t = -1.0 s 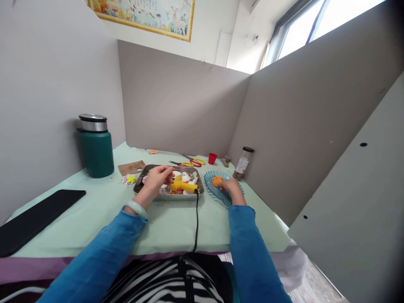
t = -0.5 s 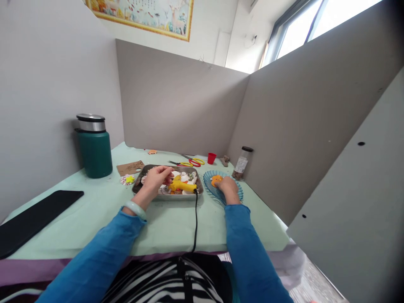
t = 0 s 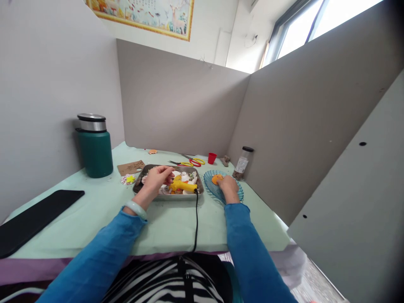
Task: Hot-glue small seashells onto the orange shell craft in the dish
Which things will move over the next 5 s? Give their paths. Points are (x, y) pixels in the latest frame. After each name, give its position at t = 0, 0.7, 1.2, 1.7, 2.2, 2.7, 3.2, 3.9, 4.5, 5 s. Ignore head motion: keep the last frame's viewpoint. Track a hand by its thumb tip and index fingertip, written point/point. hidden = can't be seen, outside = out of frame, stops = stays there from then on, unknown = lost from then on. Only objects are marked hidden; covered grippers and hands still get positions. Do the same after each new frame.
yellow hot glue gun: (182, 185) (182, 185) (178, 184) (193, 163) (196, 166) (195, 167) (193, 167) (187, 165) (193, 163) (187, 164)
left hand: (177, 168)/(174, 172) (174, 166)/(173, 170) (164, 164)/(160, 167) unknown
right hand: (219, 181)/(222, 181) (212, 179)/(213, 182) (183, 186)/(186, 186) (191, 168)/(191, 172) (189, 171)/(194, 172) (188, 172)/(192, 173) (188, 174)/(192, 176) (180, 175)/(184, 169) (187, 171)/(191, 166) (179, 173)/(183, 169)

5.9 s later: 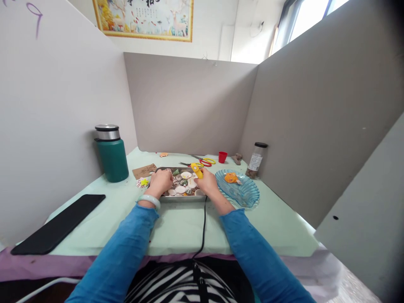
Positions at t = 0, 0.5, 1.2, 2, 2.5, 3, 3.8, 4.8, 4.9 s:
yellow hot glue gun: (197, 170) (197, 170) (198, 168) (201, 164) (200, 164) (202, 163) (197, 167) stops
small white seashell: hidden hidden hidden hidden (189, 174) (189, 173) (176, 164) stops
left hand: (170, 181)/(172, 182) (178, 179)/(178, 178) (187, 182)/(187, 183) (184, 184)/(184, 182) (191, 177)/(188, 176) (190, 175)/(187, 174) (178, 164)/(174, 165) stops
right hand: (196, 179)/(197, 173) (197, 179)/(197, 173) (193, 177)/(194, 171) (195, 174)/(198, 170) (191, 174)/(196, 170) (193, 169)/(196, 169) (190, 176)/(192, 177) stops

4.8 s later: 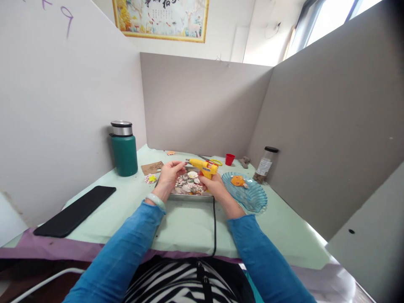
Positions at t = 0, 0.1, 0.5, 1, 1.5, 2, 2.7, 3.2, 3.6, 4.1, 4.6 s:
yellow hot glue gun: (206, 168) (206, 168) (204, 168) (204, 168) (206, 167) (204, 168) (214, 164) (211, 164) (213, 163) (211, 168) (209, 168)
small white seashell: (185, 163) (185, 163) (184, 163) (184, 163) (185, 164) (184, 163) (198, 171) (198, 173) (194, 170) (188, 167) (186, 166)
left hand: (187, 163)/(182, 163) (187, 163)/(183, 164) (187, 163)/(182, 164) (187, 163)/(182, 163) (187, 163)/(182, 164) (186, 162)/(181, 163) (199, 176)/(197, 175) (201, 176)/(197, 174) (197, 173)/(195, 170) (190, 168)/(189, 168) (188, 167)/(186, 166)
right hand: (199, 177)/(198, 175) (199, 178)/(198, 175) (198, 177)/(198, 176) (198, 177)/(197, 176) (198, 177)/(198, 175) (198, 177)/(197, 176) (204, 168)/(205, 169) (201, 171)/(202, 171) (204, 167)/(204, 175) (203, 172)/(206, 180) (201, 175)/(207, 183)

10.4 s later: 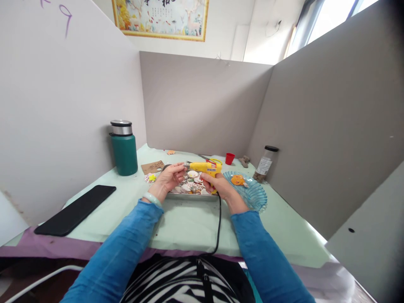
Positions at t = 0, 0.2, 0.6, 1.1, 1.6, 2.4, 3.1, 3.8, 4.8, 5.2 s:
yellow hot glue gun: (208, 167) (208, 168) (209, 166) (198, 175) (193, 183) stops
left hand: (186, 167)/(184, 166) (187, 169)/(185, 168) (187, 168)/(184, 168) (187, 167)/(183, 168) (188, 168)/(185, 167) (192, 169)/(190, 169) (194, 170)/(190, 172) (195, 170)/(191, 172) (196, 171)/(192, 169) (193, 167)/(191, 166)
right hand: (200, 175)/(207, 184) (201, 173)/(208, 184) (201, 171)/(207, 179) (201, 180)/(204, 177) (192, 185)/(194, 185) (200, 168)/(198, 169) (195, 167)/(195, 167) stops

